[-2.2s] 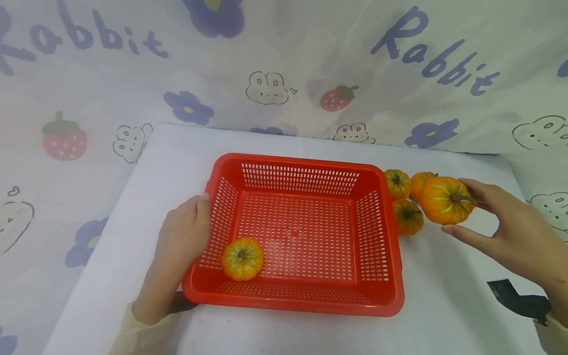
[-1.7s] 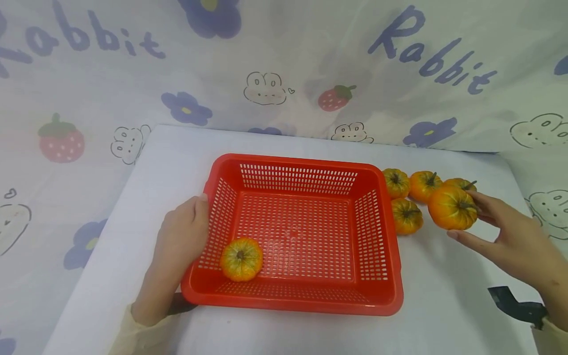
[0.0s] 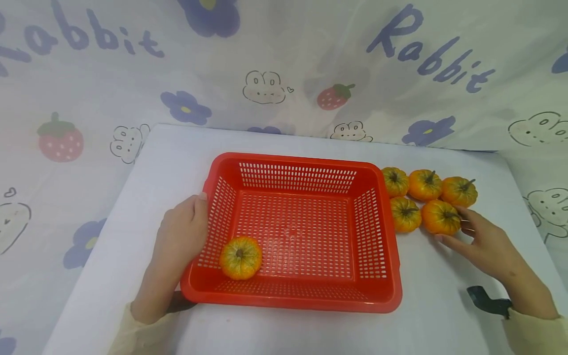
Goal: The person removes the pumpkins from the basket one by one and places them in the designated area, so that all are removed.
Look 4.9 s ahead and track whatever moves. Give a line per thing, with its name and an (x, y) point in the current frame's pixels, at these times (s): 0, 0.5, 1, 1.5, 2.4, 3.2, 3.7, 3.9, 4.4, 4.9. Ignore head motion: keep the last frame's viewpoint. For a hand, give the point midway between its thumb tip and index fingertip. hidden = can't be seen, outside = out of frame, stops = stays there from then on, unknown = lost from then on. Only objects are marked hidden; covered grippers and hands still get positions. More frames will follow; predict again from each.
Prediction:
right hand: (438, 222) (435, 221) (434, 220) (436, 223) (448, 211) (367, 195) (277, 225) (255, 237) (234, 254) (237, 257)

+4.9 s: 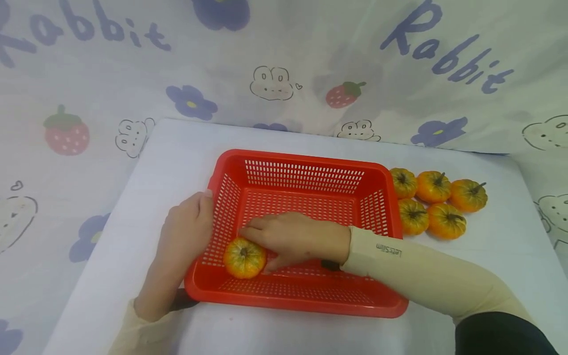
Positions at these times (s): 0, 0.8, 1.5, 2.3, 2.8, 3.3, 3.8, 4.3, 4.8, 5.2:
small yellow-orange pumpkin: (245, 257) (245, 258) (244, 256) (244, 253) (244, 244) (245, 230) (267, 212) (327, 203) (399, 200) (457, 202)

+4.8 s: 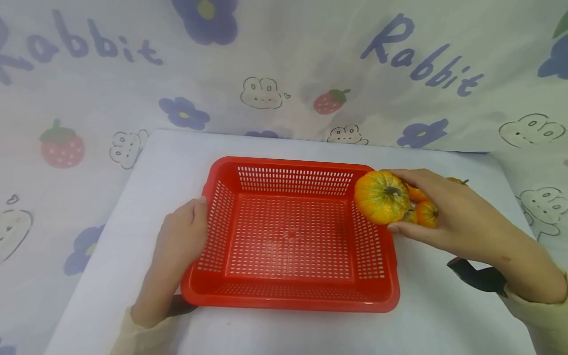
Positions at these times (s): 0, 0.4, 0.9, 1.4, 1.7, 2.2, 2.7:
small yellow-orange pumpkin: (382, 197) (437, 198) (477, 212) (478, 222) (476, 225) (472, 228) (470, 226)
right hand: (382, 204) (434, 205) (476, 215) (478, 226) (475, 230) (473, 233) (470, 232)

